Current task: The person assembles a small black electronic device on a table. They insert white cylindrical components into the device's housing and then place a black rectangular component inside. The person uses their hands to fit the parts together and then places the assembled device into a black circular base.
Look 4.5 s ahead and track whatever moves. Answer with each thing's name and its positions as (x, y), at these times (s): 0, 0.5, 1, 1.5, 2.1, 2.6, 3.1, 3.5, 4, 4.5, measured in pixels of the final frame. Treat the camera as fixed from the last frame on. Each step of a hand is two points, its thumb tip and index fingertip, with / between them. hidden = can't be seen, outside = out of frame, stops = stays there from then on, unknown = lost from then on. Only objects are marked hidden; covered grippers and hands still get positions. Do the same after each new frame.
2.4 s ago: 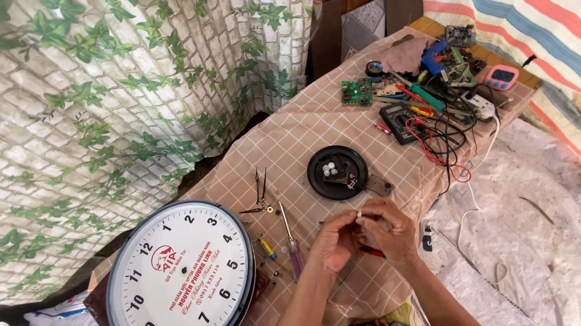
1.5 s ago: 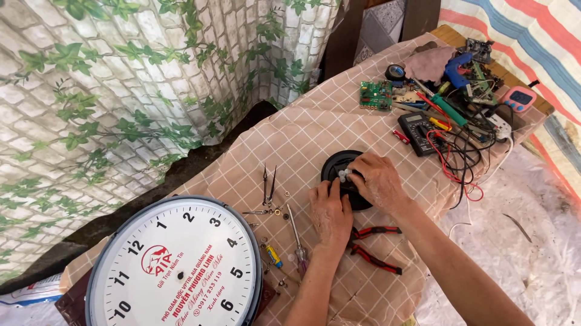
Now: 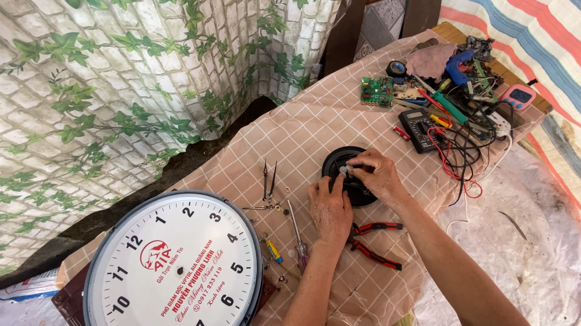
small white plastic gear: (349, 168) (346, 167) (349, 167) (348, 168) (363, 166) (364, 167) (348, 169) stops
right hand: (349, 170)/(347, 161) (347, 168)/(347, 164) (348, 166)/(350, 158) (349, 168)/(348, 159) (365, 170)/(361, 161) (369, 169)/(362, 165) (352, 169)/(351, 162) (350, 169)/(346, 162) stops

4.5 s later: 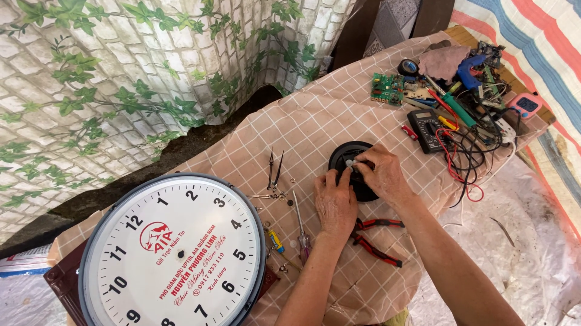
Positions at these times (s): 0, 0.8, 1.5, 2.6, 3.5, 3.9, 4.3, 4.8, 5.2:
right hand: (356, 164)/(354, 159) (357, 165)/(354, 160) (364, 164)/(359, 162) (356, 158)/(353, 154) (357, 162)/(355, 160) (376, 170)/(371, 166) (417, 215)/(413, 209) (402, 193)/(404, 184) (393, 187)/(393, 180)

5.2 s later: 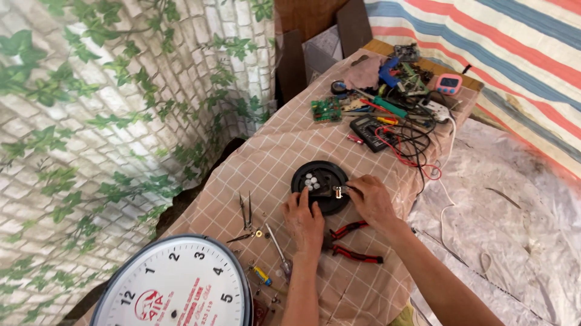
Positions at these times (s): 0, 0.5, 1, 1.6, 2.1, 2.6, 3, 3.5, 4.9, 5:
black plate with copper coil: (341, 192) (344, 188) (309, 181) (308, 181) (307, 180) (307, 180) (308, 180) (315, 181) stops
left hand: (313, 204)/(306, 190) (313, 204)/(304, 191) (311, 206)/(304, 191) (312, 209)/(304, 191) (311, 208)/(304, 188) (310, 206)/(306, 189) (313, 205)/(306, 188) (315, 198)/(298, 183) (317, 186)/(310, 176) (316, 185)/(311, 175)
right hand: (349, 191)/(346, 186) (353, 191)/(354, 183) (313, 186)/(319, 182) (307, 190)/(316, 180) (311, 188)/(315, 180) (314, 186)/(313, 176) (319, 186)/(319, 173) (374, 226)/(368, 218) (328, 190)/(326, 173) (329, 188)/(327, 175)

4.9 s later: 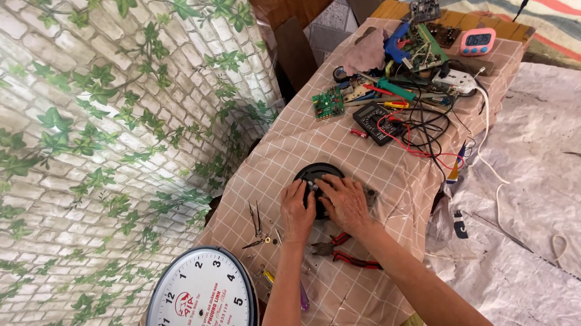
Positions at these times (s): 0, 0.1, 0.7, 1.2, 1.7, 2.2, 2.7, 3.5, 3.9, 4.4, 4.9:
left hand: (313, 192)/(305, 182) (311, 192)/(305, 182) (308, 189)/(303, 180) (312, 190)/(306, 182) (310, 189)/(306, 181) (315, 194)/(306, 182) (310, 196)/(304, 182) (304, 195)/(302, 185) (298, 187)/(298, 183) stops

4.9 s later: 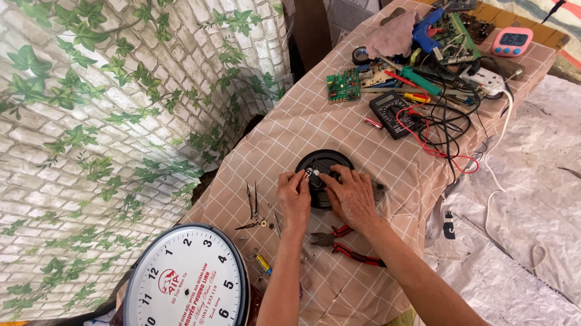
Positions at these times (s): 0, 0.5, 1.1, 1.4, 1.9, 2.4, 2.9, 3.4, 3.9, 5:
black plate with copper coil: (310, 173) (310, 173) (312, 172) (310, 173) (310, 173) (311, 172) (311, 175) (311, 177) (299, 194) (300, 235)
black square clock movement housing: (320, 176) (320, 176) (320, 176) (320, 176) (320, 176) (320, 176) (319, 177) (319, 178) (307, 191) (310, 237)
left hand: (302, 176)/(301, 170) (303, 176)/(302, 171) (302, 176)/(304, 169) (303, 175)/(306, 168) (306, 173)/(306, 166) (303, 173)/(305, 164) (317, 182)/(303, 163) (321, 184)/(306, 170) (311, 207)/(298, 183) (301, 259)/(299, 223)
right hand: (328, 186)/(322, 175) (328, 187)/(323, 175) (327, 185)/(319, 174) (327, 186)/(319, 174) (326, 186)/(319, 173) (327, 186)/(319, 172) (328, 187)/(322, 170) (334, 187)/(325, 169) (331, 193)/(323, 178) (317, 252)/(316, 231)

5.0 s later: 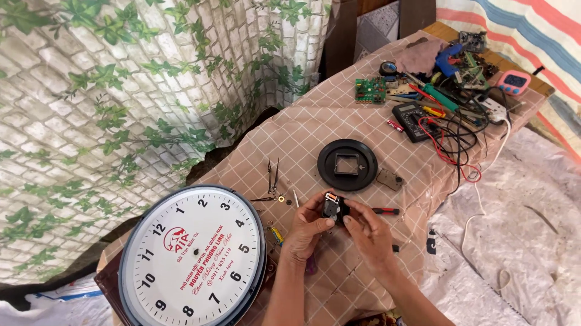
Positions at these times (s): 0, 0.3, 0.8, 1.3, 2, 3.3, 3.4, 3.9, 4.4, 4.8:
black plate with copper coil: (331, 202) (330, 212) (334, 222) (334, 219) (316, 196) hidden hidden hidden hidden hidden
black square clock movement housing: (335, 209) (333, 221) (336, 230) (336, 228) (323, 201) (363, 196) (363, 197) (360, 199) stops
smoky translucent plastic cover: (389, 179) (389, 179) (389, 179) (389, 179) (389, 181) (357, 190) (357, 191) (357, 196) (356, 200) (357, 202)
left hand: (333, 221)/(329, 192) (324, 230)/(333, 202) (332, 232)/(343, 210) (330, 229)/(342, 209) (321, 212)/(315, 188) (360, 212)/(351, 177) (360, 213)/(352, 178) (357, 214)/(349, 180) stops
right hand: (347, 219)/(345, 202) (353, 208)/(343, 193) (344, 211)/(333, 206) (342, 215)/(335, 201) (390, 191)/(388, 179) (372, 204)/(370, 177) (371, 205)/(369, 178) (364, 208)/(365, 181) (361, 214)/(361, 187) (357, 217)/(360, 188)

